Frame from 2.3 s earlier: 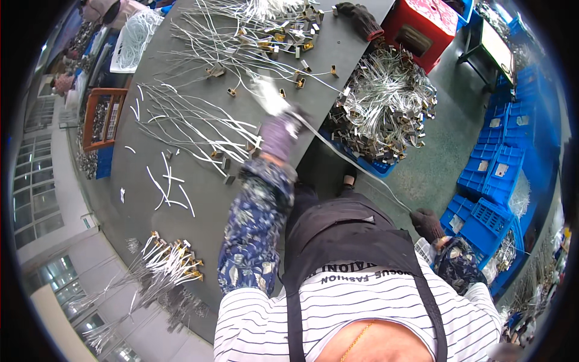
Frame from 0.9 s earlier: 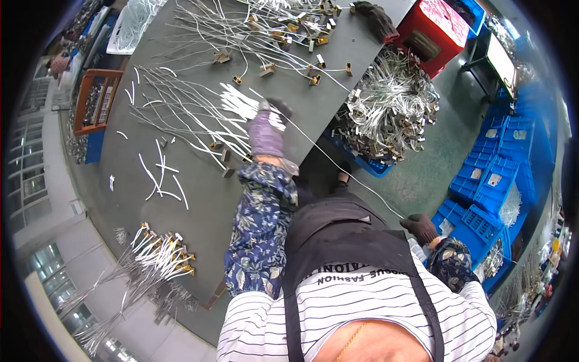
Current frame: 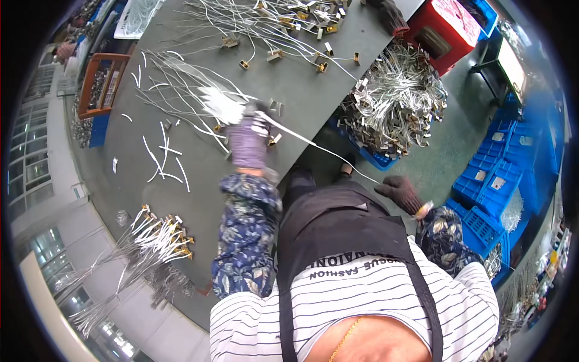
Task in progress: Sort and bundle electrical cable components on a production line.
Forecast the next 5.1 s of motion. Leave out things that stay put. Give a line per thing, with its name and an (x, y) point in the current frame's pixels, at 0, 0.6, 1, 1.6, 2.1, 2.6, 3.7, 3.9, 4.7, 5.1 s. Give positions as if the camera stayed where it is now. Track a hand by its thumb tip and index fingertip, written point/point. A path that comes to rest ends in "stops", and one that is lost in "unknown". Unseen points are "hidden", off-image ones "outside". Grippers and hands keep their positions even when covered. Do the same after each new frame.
bunch of short white sleeves: (224, 106) (209, 118) (266, 74) (267, 56) (257, 94) (259, 76) (210, 82) (291, 108) (232, 108) (302, 83)
white cable with metal connector: (303, 138) (211, 88) (218, 72) (218, 72) (218, 72) hidden hidden hidden hidden hidden
white cable with metal connector: hidden (249, 26) (281, 42) (308, 50) hidden hidden hidden hidden hidden hidden
white cable with metal connector: hidden hidden hidden hidden (223, 19) (257, 56) (300, 126) (308, 113) hidden hidden
white cable with metal connector: hidden hidden hidden hidden hidden hidden hidden hidden (271, 64) (335, 102)
left hand: (253, 112)/(260, 114) (228, 123)/(233, 126) (288, 80)/(293, 82) (274, 69)/(274, 72) (264, 102)/(265, 105) (275, 73)/(286, 75) (230, 77)/(237, 74) (271, 98)/(275, 97) (253, 107)/(261, 109) (318, 86)/(326, 89)
right hand: (379, 188)/(385, 193) (276, 78)/(278, 59) (298, 102)/(299, 85) (343, 105)/(344, 106) (258, 50)/(262, 51) (317, 115)/(317, 113) (399, 204)/(399, 210) (385, 190)/(386, 197) (330, 94)/(337, 88) (385, 186)/(387, 191)

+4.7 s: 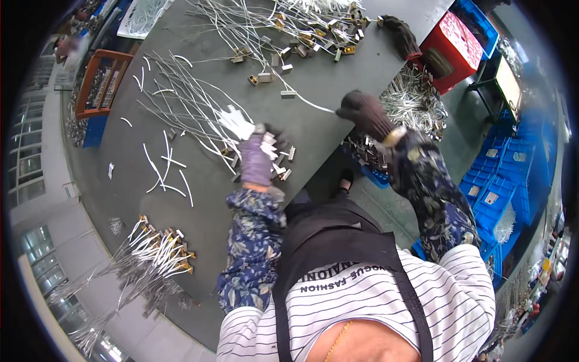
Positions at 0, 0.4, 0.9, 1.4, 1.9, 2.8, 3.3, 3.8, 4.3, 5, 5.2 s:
bunch of short white sleeves: (239, 125) (311, 101) (292, 100) (268, 99) (288, 111) (217, 138) (257, 105) (204, 90) (235, 114) (244, 127) (277, 92)
white cable with metal connector: (280, 80) (343, 121) (355, 157) (351, 170) (348, 165) hidden hidden hidden hidden hidden hidden
white cable with metal connector: hidden hidden hidden hidden hidden (268, 61) (326, 152) (317, 149) (300, 143) (241, 90) hidden
white cable with metal connector: hidden hidden hidden hidden hidden hidden hidden hidden hidden (265, 43) (287, 63)
left hand: (261, 125)/(269, 127) (327, 105)/(334, 107) (306, 96)/(315, 97) (285, 97)/(294, 95) (308, 120)/(318, 124) (233, 146)/(247, 144) (275, 103)/(283, 104) (234, 84)/(242, 84) (267, 116)/(266, 121) (262, 121)/(274, 122) (296, 89)/(309, 91)
right hand: (340, 114)/(346, 108) (389, 204)/(390, 208) (412, 249)/(414, 250) (413, 248)/(414, 250) (406, 242)/(408, 244) (317, 115)/(316, 98) (402, 232)/(401, 230) (406, 227)/(404, 225) (376, 197)/(373, 191) (315, 89)/(317, 89) (336, 135)/(339, 132)

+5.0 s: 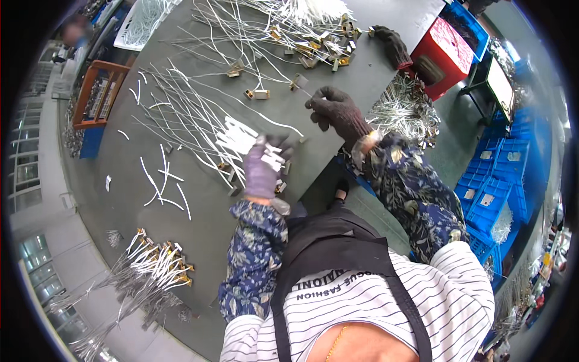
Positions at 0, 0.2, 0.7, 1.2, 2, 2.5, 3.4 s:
bunch of short white sleeves: (242, 140) (275, 106) (251, 78) (344, 138) (210, 141) (268, 113) (242, 114)
white cable with metal connector: (264, 57) (285, 78) (344, 152) (338, 132) (242, 106) hidden hidden
white cable with metal connector: hidden hidden hidden hidden (254, 67) (327, 153) (326, 170)
left hand: (261, 135)/(272, 135) (294, 103)/(306, 105) (270, 73)/(278, 74) (357, 150)/(362, 157) (227, 147)/(238, 151) (285, 109)/(290, 110) (260, 106)/(270, 103)
right hand: (313, 103)/(315, 103) (334, 148)/(336, 145) (403, 242)/(402, 244) (396, 230)/(396, 232) (287, 123)/(283, 112) (396, 215)/(402, 221) (399, 231)/(402, 231)

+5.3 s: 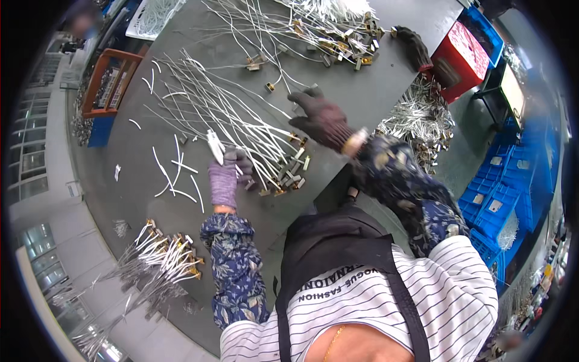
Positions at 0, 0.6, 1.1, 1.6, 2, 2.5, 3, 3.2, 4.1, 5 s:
bunch of short white sleeves: (216, 148) (259, 88) (229, 73) (245, 112) (247, 134) (199, 183) (186, 171) (215, 146) (228, 84) (203, 114)
bundle of sleeved white cables with connectors: (237, 122) (237, 122) (237, 122) (237, 122) (221, 132) (199, 138) (191, 145) stops
white cable with metal connector: (271, 52) (324, 140) (348, 160) (328, 153) (249, 96) hidden hidden hidden hidden hidden
white cable with metal connector: hidden hidden hidden hidden hidden hidden (254, 26) (264, 52) (361, 167) (332, 173)
left hand: (237, 152)/(241, 157) (274, 87)/(283, 88) (248, 67)/(257, 66) (281, 114)/(294, 120) (258, 144)/(257, 152) (211, 181)/(212, 192) (203, 172)/(203, 178) (229, 150)/(237, 148) (252, 77)/(259, 75) (225, 102)/(232, 99)
right hand: (290, 128)/(290, 108) (386, 216)/(389, 217) (414, 238)/(414, 238) (402, 214)/(404, 213) (297, 168)/(292, 139) (239, 190)/(243, 174) (259, 98)/(268, 78) (280, 114)/(287, 110) (403, 246)/(406, 246) (401, 236)/(404, 233)

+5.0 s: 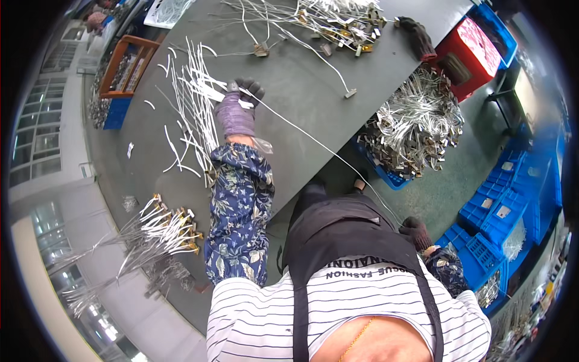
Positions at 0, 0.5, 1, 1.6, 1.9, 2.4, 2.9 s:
bunch of short white sleeves: (213, 91) (238, 92) (307, 108) (283, 94) (230, 77) (227, 83) (295, 113)
white cable with metal connector: (321, 145) (316, 139) (281, 79) (257, 68) stops
white cable with metal connector: (301, 43) (301, 43) (301, 43) (313, 111) (329, 139) (329, 149) (321, 130)
left hand: (233, 81)/(240, 79) (263, 97)/(270, 96) (311, 112)/(310, 118) (303, 97)/(311, 100) (248, 69)/(260, 69) (244, 79)/(256, 77) (315, 120)/(318, 117)
right hand: (401, 231)/(405, 229) (400, 227)/(403, 227) (335, 155)/(343, 132) (379, 191)/(382, 196) (406, 225)/(406, 227) (408, 222)/(410, 222) (396, 208)/(399, 213)

